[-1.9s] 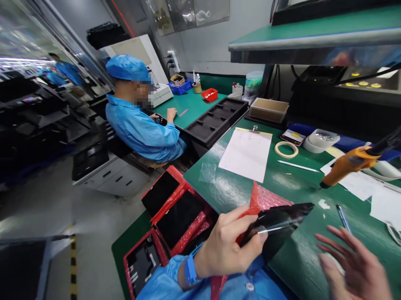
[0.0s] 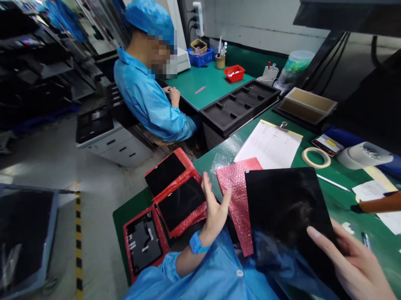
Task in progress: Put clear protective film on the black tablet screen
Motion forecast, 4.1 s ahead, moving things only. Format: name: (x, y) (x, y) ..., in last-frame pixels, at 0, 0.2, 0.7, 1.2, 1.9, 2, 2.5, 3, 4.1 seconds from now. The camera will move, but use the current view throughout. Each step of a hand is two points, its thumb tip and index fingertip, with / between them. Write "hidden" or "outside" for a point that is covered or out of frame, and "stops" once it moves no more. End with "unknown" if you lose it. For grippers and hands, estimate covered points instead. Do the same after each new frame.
black tablet screen: (291, 227) (271, 229) (260, 256) (299, 298) (260, 264) (258, 258) (252, 242) (278, 208) (258, 200)
small white sticker: (247, 172) (237, 174) (284, 214) (342, 269) (350, 245) stops
left hand: (232, 187)/(212, 172) (239, 182)/(238, 179) (275, 224)/(269, 228) (299, 256)/(295, 265) (279, 211)/(254, 220) (271, 205)/(247, 213) (250, 184)/(239, 185) (229, 181)/(219, 172) (232, 214)/(229, 219)
right hand: (300, 222)/(296, 215) (284, 227)/(281, 221) (306, 226)/(292, 224) (339, 255)/(323, 266) (343, 227)/(346, 248) (339, 233)/(343, 249) (348, 234)/(352, 249) (294, 207)/(293, 203) (268, 212)/(280, 206)

